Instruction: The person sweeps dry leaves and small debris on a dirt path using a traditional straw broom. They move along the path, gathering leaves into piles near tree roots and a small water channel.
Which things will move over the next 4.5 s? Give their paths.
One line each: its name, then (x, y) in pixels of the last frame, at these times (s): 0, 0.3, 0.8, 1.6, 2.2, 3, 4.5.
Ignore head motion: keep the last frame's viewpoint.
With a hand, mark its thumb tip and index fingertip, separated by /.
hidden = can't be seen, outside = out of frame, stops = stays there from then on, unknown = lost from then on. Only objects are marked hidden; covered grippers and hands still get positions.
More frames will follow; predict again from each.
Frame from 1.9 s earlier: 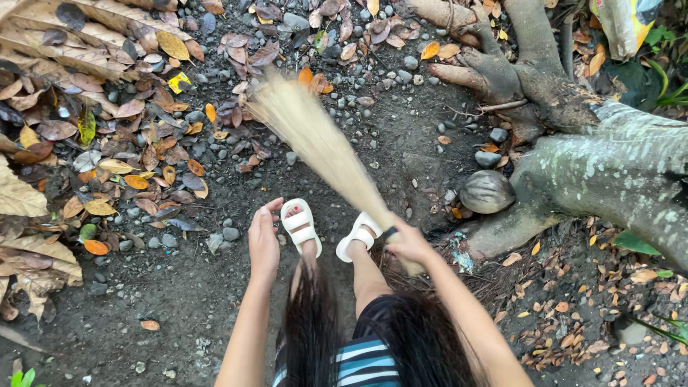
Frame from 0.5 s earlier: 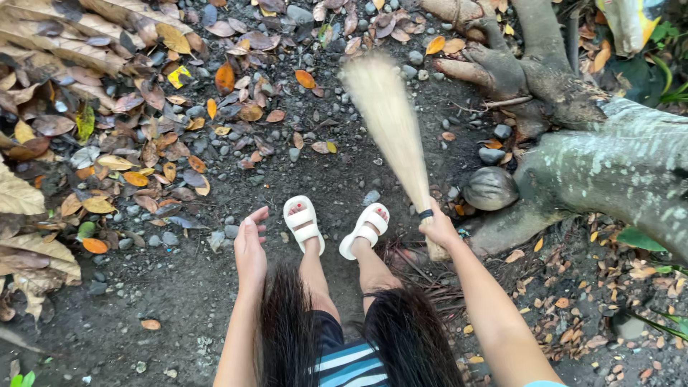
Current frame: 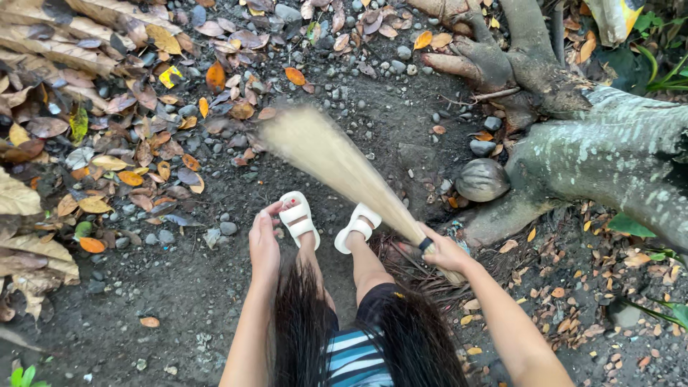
straw broom with black band: (349, 181) (314, 197) (355, 160) (305, 107) (268, 76) (264, 104) (284, 125)
left hand: (264, 215)/(281, 207) (246, 224)/(263, 213) (217, 238)/(237, 224) (171, 231)/(192, 216) (187, 164)/(206, 150) (208, 144)/(223, 134) (215, 164)/(233, 153)
right hand: (426, 260)/(419, 224) (314, 258)/(324, 250) (367, 231)/(373, 204) (316, 171)/(318, 159) (307, 150)/(303, 122) (285, 163)/(286, 157) (283, 170)/(289, 173)

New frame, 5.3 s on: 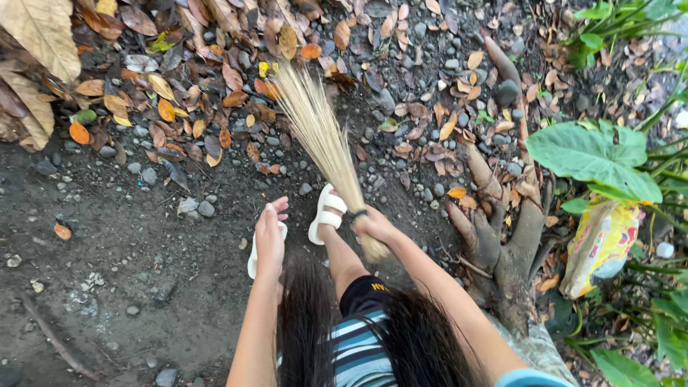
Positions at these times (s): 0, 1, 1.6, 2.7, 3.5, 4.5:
straw broom with black band: (329, 156) (309, 153) (271, 154) (219, 133) (132, 125) (257, 137)
left hand: (268, 207)/(285, 200) (210, 188)/(232, 182) (169, 185)/(196, 176) (164, 202)/(188, 191) (222, 222)/(229, 208) (283, 225)/(278, 219)
right hand: (355, 229)/(350, 214) (294, 198)/(300, 186) (256, 210)/(264, 196) (252, 202)/(254, 184) (234, 201)/(231, 193) (286, 111)/(295, 112)

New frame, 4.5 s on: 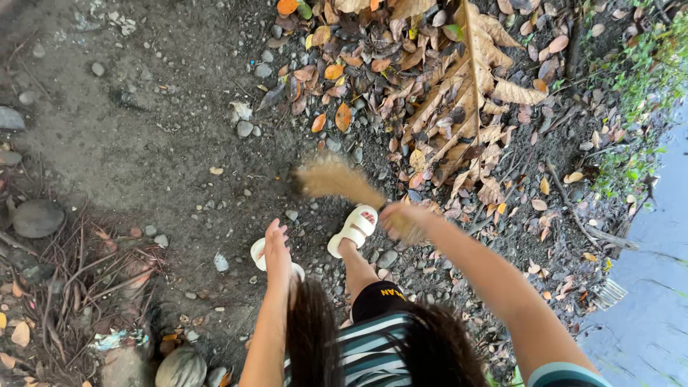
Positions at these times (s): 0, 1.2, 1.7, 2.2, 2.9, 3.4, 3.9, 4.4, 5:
straw broom with black band: (353, 190) (388, 156) (395, 150) (393, 163) (423, 133) (393, 192) (398, 181) (402, 185) (401, 125)
left hand: (277, 231)/(277, 220) (286, 214)/(302, 206) (278, 212)/(294, 202) (263, 219)/(281, 207) (266, 222)/(285, 210) (266, 225)/(285, 214) (267, 219)/(284, 205) (257, 218)/(275, 205) (239, 210)/(258, 198)
right hand: (383, 213)/(382, 218) (399, 187)/(398, 190) (395, 186)/(396, 192) (394, 187)/(391, 193) (398, 188)/(398, 189) (390, 229)/(388, 235) (403, 221)/(399, 223) (407, 225)/(408, 227) (406, 171)/(401, 180)

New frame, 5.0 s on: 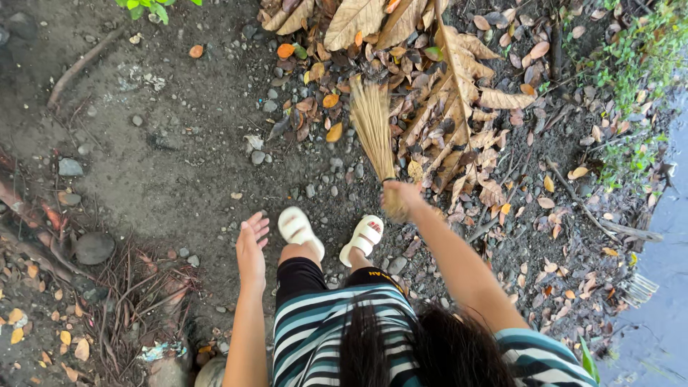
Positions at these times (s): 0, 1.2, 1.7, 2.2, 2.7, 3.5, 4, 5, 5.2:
straw broom with black band: (377, 145) (280, 144) (270, 136) (293, 116) (317, 70) (247, 93) (288, 38) (189, 37) (293, 36)
left hand: (244, 226)/(260, 216) (179, 151)/(202, 149) (198, 132)/(219, 131) (201, 147)/(221, 144) (183, 151)/(204, 147) (128, 113)/(155, 115) (110, 113)/(139, 115) (9, 85)/(42, 86) (31, 81)/(66, 84)
right hand: (386, 183)/(384, 191) (286, 164)/(284, 170) (269, 165)/(269, 172) (285, 150)/(283, 157) (302, 109)/(303, 111) (219, 145)/(221, 147) (269, 77)/(268, 81) (188, 49)/(186, 59) (287, 54)/(286, 57)

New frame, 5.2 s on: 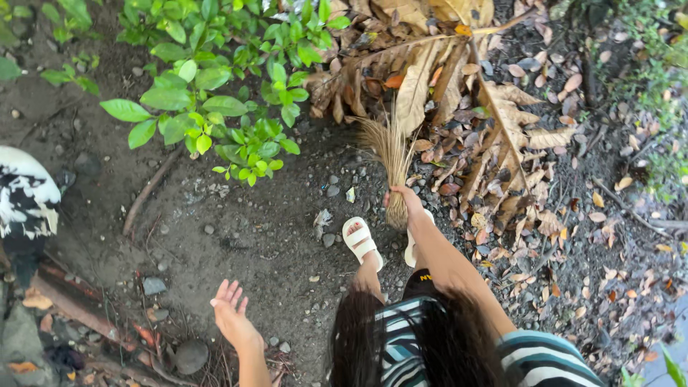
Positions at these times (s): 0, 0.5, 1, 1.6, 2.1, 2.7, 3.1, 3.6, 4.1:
straw broom with black band: (393, 167) (435, 218) (395, 262) (410, 257) (461, 312) (426, 251) (403, 251) (415, 269) (476, 376)
left hand: (212, 301)/(225, 282) (262, 255)/(274, 240) (347, 295)/(356, 278) (333, 283)/(344, 271) (405, 276)/(413, 271) (400, 280)/(401, 277) (404, 278)/(403, 274) (407, 279)/(407, 274) (472, 343)/(466, 340)
right hand: (391, 185)/(389, 186) (431, 235)/(428, 236) (378, 292)/(377, 287) (386, 282)/(379, 281) (418, 335)/(433, 322) (386, 324)/(404, 308) (367, 301)/(392, 283) (383, 286)/(393, 275) outside/(436, 376)

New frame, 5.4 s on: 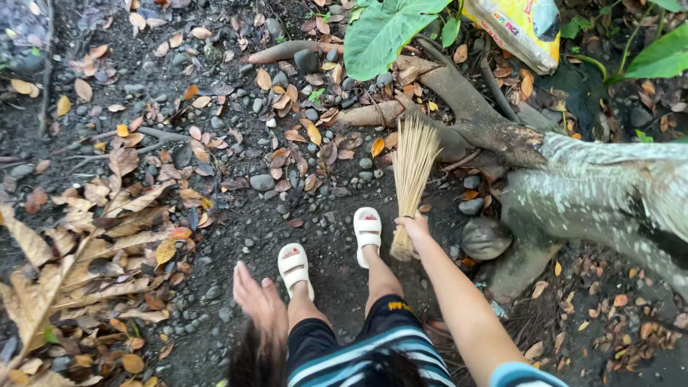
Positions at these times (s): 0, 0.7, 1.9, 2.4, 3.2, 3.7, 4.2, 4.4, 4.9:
straw broom with black band: (410, 185) (378, 197) (276, 239) (289, 215) (273, 232) (285, 237) (292, 244) (283, 233) (289, 249)
left hand: (264, 273)/(238, 258) (311, 245)/(289, 238) (275, 288)/(260, 282) (259, 293)/(248, 286) (252, 307)/(240, 302) (265, 300)/(254, 295) (278, 303)/(266, 298) (275, 308)/(263, 302) (275, 309)/(264, 303)
right hand: (394, 217)/(399, 209) (407, 230)/(398, 213) (362, 240)/(337, 220) (345, 235)/(327, 212) (358, 272)/(340, 247) (361, 266)/(347, 258) (353, 269)/(340, 262) (372, 256)/(359, 245) (379, 269)/(362, 257)

